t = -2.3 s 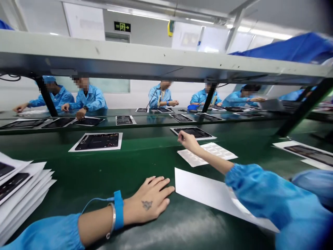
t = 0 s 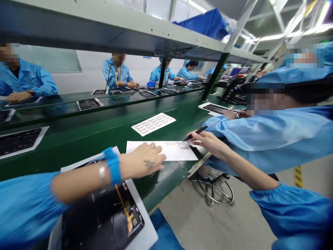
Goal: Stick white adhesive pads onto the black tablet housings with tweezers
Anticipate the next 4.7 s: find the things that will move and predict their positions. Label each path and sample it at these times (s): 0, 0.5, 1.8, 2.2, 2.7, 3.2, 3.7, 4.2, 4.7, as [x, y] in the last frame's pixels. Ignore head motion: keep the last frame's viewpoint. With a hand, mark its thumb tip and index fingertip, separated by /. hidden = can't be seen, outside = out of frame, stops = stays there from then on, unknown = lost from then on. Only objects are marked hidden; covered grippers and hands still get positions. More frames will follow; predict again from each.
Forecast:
black tweezers: [195, 133] [194, 137] [176, 131] [107, 145] stops
white adhesive pad: [181, 144] [183, 146] [166, 139] [103, 160] [106, 160] stops
left hand: [162, 170]/[162, 164] [181, 158]/[187, 152] [110, 157]/[112, 155] [94, 169]/[101, 167] [94, 169]/[101, 168] [94, 169]/[99, 171] stops
right hand: [190, 133]/[188, 137] [190, 136]/[189, 142] [169, 127]/[169, 133] [98, 145]/[109, 150] [101, 146]/[111, 151] stops

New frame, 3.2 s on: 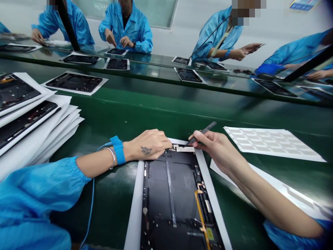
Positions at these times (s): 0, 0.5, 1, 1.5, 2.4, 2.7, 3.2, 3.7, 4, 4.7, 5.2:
black tweezers: [200, 135] [201, 134] [200, 134] [200, 134] [203, 137] [197, 142] [195, 146] [216, 141] [219, 141] [215, 141] [222, 138]
left hand: [164, 147]/[166, 150] [165, 147]/[166, 150] [165, 147]/[167, 150] [165, 146]/[167, 150] [163, 146]/[172, 148] [163, 146]/[171, 148] [163, 146]/[170, 148] [166, 147]/[177, 150] stops
right hand: [192, 131]/[192, 141] [193, 131]/[194, 142] [191, 131]/[195, 144] [191, 131]/[195, 143] [194, 134]/[189, 141] [187, 142]/[183, 147] [187, 146]/[180, 146] [207, 137]/[202, 144] [211, 136]/[204, 143] [206, 137]/[201, 144] [212, 134]/[204, 139]

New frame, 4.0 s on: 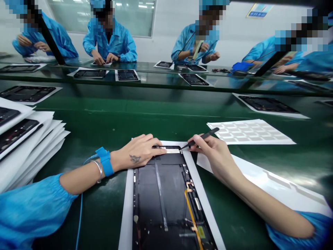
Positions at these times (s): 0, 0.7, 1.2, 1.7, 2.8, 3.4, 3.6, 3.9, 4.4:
black tweezers: [200, 139] [197, 140] [202, 136] [186, 145] [212, 137] [212, 146] [183, 159] [190, 154] [178, 157]
left hand: [153, 151]/[165, 151] [153, 151]/[166, 151] [155, 151]/[167, 151] [154, 149]/[160, 150] [158, 149]/[159, 151] [175, 148]/[173, 146] [163, 146]/[167, 147] [161, 146]/[168, 147] [160, 146]/[162, 144]
right hand: [192, 135]/[189, 142] [189, 136]/[186, 144] [193, 134]/[188, 139] [180, 144]/[174, 151] [201, 137]/[193, 139] [199, 142]/[189, 138] [182, 159]/[170, 156] [188, 153]/[179, 153] [174, 156]/[164, 151]

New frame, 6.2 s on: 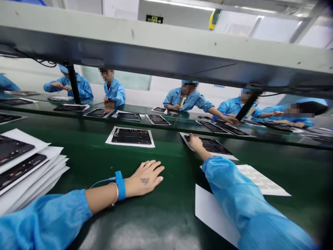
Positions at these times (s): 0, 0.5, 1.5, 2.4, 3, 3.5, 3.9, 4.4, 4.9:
black tweezers: [190, 138] [180, 137] outside [331, 239] outside [243, 199] [182, 181] stops
black tablet housing on white liner: [209, 145] [202, 146] outside outside stops
white adhesive pad: hidden hidden hidden [293, 242] [299, 223] [222, 207] [175, 197] stops
left hand: [162, 179]/[165, 169] [161, 179]/[164, 170] outside outside outside [162, 192]/[160, 191] [154, 198]/[162, 199] stops
right hand: [186, 141]/[188, 138] [175, 141]/[177, 137] outside [322, 231]/[308, 238] outside/[332, 231] unknown

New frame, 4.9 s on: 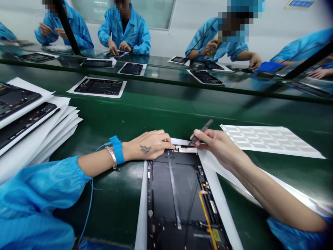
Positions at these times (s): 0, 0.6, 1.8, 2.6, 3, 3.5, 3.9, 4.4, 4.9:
black tweezers: [200, 133] [200, 133] [201, 141] [203, 144] [220, 141] [220, 141] [221, 141] [220, 141] [224, 136]
left hand: [165, 146]/[173, 149] [165, 147]/[173, 149] [163, 147]/[175, 148] [163, 146]/[174, 148] [166, 149]/[180, 150] [166, 149]/[180, 150] [166, 149]/[180, 150] [166, 148]/[179, 149] [166, 149]/[177, 149]
right hand: [192, 130]/[199, 144] [192, 130]/[198, 144] [192, 139]/[188, 148] [196, 144]/[190, 148] [213, 138]/[205, 143] [213, 138]/[205, 143] [213, 139]/[205, 143] [213, 137]/[205, 142] [209, 134]/[198, 137]

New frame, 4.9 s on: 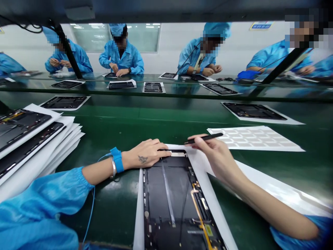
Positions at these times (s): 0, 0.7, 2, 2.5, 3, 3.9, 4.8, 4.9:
black tweezers: [204, 139] [190, 149] [219, 145] [191, 159] [211, 139] [206, 147] [188, 106] [186, 115]
black tablet housing on white liner: [177, 200] [177, 200] [177, 200] [177, 200] [167, 185] [135, 107] stops
black tablet housing on white liner: [253, 111] [253, 111] [253, 111] [253, 111] [253, 111] [253, 111] [206, 109] [188, 113]
left hand: [160, 155]/[170, 155] [160, 155]/[172, 155] [182, 151]/[180, 150] [171, 150]/[175, 147] [166, 146]/[160, 148] [154, 127]/[158, 121] [160, 134]/[165, 125] [160, 130]/[168, 119]
right hand: [191, 138]/[185, 142] [182, 148]/[180, 156] [206, 142]/[198, 141] [187, 158]/[176, 154] [205, 136]/[197, 137] [196, 137]/[194, 139] [189, 112]/[187, 108] [189, 121]/[181, 117]

